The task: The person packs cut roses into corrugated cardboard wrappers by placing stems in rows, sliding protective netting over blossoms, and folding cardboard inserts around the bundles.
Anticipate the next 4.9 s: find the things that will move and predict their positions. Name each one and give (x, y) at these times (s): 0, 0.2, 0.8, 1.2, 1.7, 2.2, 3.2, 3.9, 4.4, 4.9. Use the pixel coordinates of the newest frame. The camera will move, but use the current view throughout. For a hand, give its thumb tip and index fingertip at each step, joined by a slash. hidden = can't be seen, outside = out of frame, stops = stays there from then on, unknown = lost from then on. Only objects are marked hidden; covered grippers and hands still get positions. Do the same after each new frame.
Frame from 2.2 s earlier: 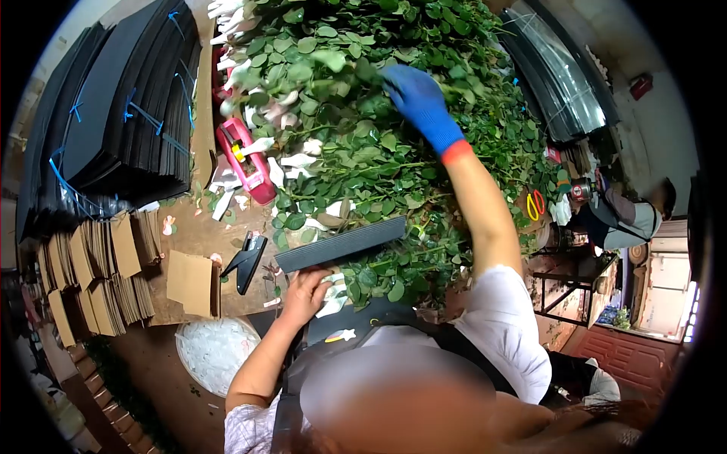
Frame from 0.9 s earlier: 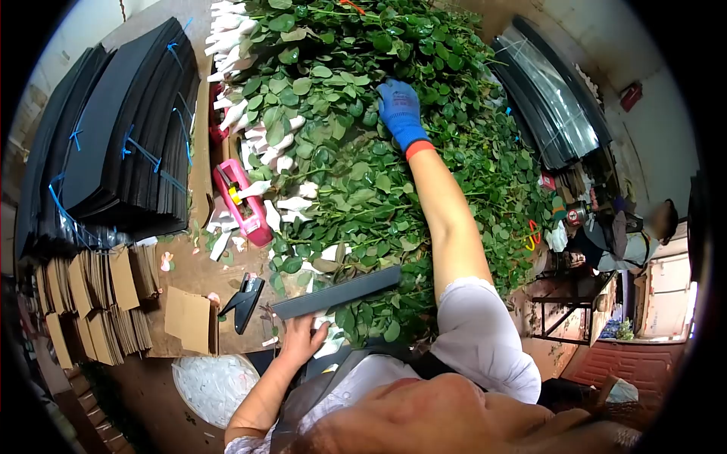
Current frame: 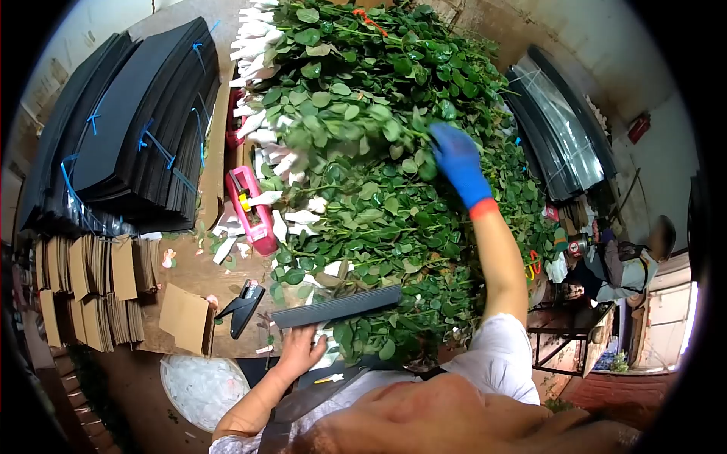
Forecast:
rose bundle tied with orange strap: (381, 43) (381, 43) (374, 39) (377, 40) (383, 54) (380, 82) (368, 78) stops
leafy rose stem: (381, 131) (416, 186) (390, 218) (390, 218) (390, 218) (390, 218) hidden hidden hidden hidden
leafy rose stem: hidden hidden hidden hidden hidden hidden hidden (385, 170) (399, 317) (344, 325)
curled black corrugated wrapper: (338, 321) (339, 321) (340, 320) (338, 322) (339, 320) (347, 321) (345, 332) (343, 337) (345, 338) (343, 347)
right hand: (435, 140)/(433, 130) (472, 201)/(469, 186) (374, 42)/(377, 36) (367, 45)/(372, 44) (396, 68)/(394, 62) (383, 149)/(381, 139) (432, 257)/(437, 236) (422, 166)/(421, 154) (430, 312)/(424, 299) (342, 329)/(342, 308)

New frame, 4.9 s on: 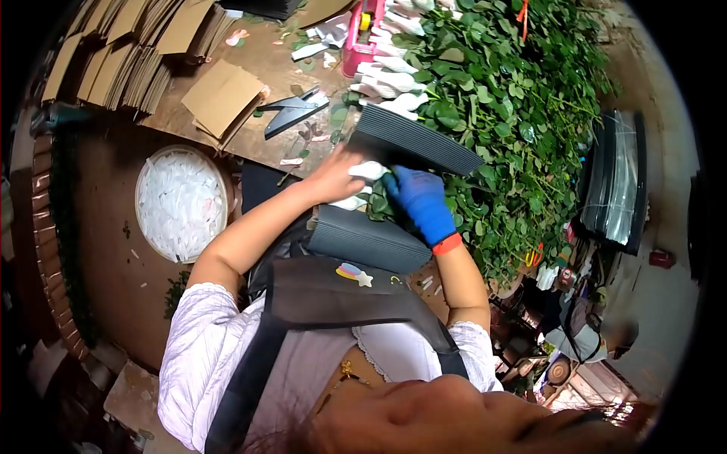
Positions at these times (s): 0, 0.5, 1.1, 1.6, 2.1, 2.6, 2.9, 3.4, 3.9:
white net sleeve: (367, 170) (364, 153) (343, 151) hidden hidden hidden hidden hidden hidden
white net sleeve: hidden (357, 169) (357, 169) (356, 169) (317, 137) hidden hidden hidden hidden
white net sleeve: hidden (353, 186) (353, 186) (353, 186) (353, 186) (351, 185) (351, 186) (294, 175) hidden
left hand: (359, 186)/(366, 162) (346, 151)/(348, 151) (328, 143)/(330, 146) (346, 170)/(334, 179) (291, 133)/(291, 141) (337, 189)/(328, 191) (342, 194)/(328, 185) (296, 176)/(292, 180) (337, 195)/(330, 202)
right hand: (386, 180)/(395, 163) (390, 172)/(398, 158) (386, 175)/(396, 166) (380, 186)/(396, 164) (380, 187)/(397, 172) (378, 195)/(396, 175) (378, 194)/(395, 173) (390, 193)/(408, 177) (369, 208)/(374, 207)

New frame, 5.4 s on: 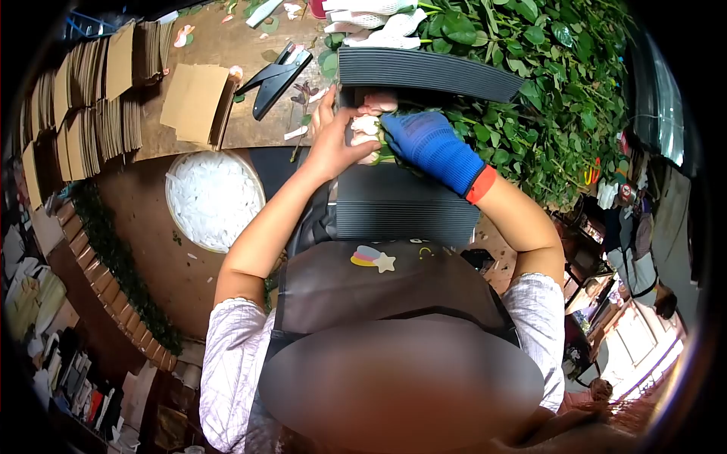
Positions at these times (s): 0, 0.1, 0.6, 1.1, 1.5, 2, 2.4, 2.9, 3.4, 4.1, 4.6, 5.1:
curled black corrugated wrapper: (411, 157) (411, 157) (410, 154) (410, 153) (413, 150) (415, 151) (401, 196) stops
black corrugated sheet: hidden hidden hidden hidden hidden hidden hidden hidden (444, 41) (421, 51) (420, 50) (424, 28)
left hand: (375, 146)/(359, 116) (375, 139)/(359, 119) (375, 135)/(362, 123) (378, 120)/(359, 97) (376, 121)/(359, 106) (372, 120)/(361, 105) (342, 104)/(323, 89) unknown
right hand: (391, 138)/(393, 124) (392, 139)/(392, 123) (390, 115)/(396, 99) (388, 120)/(396, 108) (396, 99)/(394, 89) (370, 116)/(374, 103) (402, 134)/(395, 100) (413, 168)/(413, 120) (472, 132)/(468, 137) (407, 160)/(408, 146) (386, 91)/(386, 62) (205, 107)/(186, 97)

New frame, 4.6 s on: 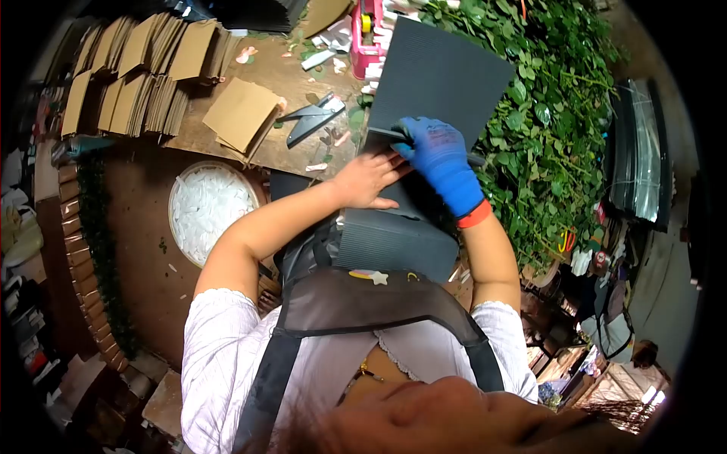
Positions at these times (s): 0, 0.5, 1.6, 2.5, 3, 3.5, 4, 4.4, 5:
black corrugated sheet: (429, 119) (435, 103) (431, 114) (440, 117) (438, 99) (431, 113) (427, 112) (430, 121) (427, 120)
brown cardboard insert: (241, 113) (230, 114) (386, 177) (391, 176) (390, 177) (388, 180) (389, 184) (389, 177) (390, 175)
leafy rose stem: hidden hidden hidden hidden hidden (594, 50) (551, 185) (451, 225) (450, 227)
left hand: (396, 204)/(408, 165) (397, 190)/(415, 165) (356, 176)/(368, 161) (382, 198)/(390, 185) (384, 197)/(391, 185) (385, 194)/(391, 185) (382, 204)/(387, 183) (382, 214)/(391, 187) (379, 212)/(384, 198)
right hand: (399, 146)/(403, 124) (254, 120)/(241, 106) (395, 177)/(407, 193) (459, 228)/(463, 212) (538, 88)/(546, 66) (593, 76)/(604, 61) (558, 184)/(560, 158) (479, 238)/(475, 224) (536, 75)/(542, 65)

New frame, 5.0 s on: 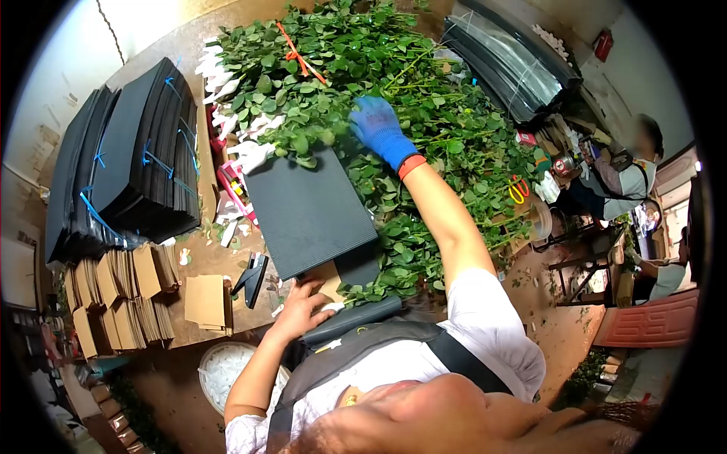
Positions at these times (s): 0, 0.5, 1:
leafy rose stem: (329, 134) (367, 260) (385, 276)
left hand: (331, 314)/(328, 302) (329, 315)/(318, 284) (331, 308)/(325, 292)
right hand: (353, 122)/(349, 110) (407, 233)/(391, 232) (369, 141)/(366, 129)

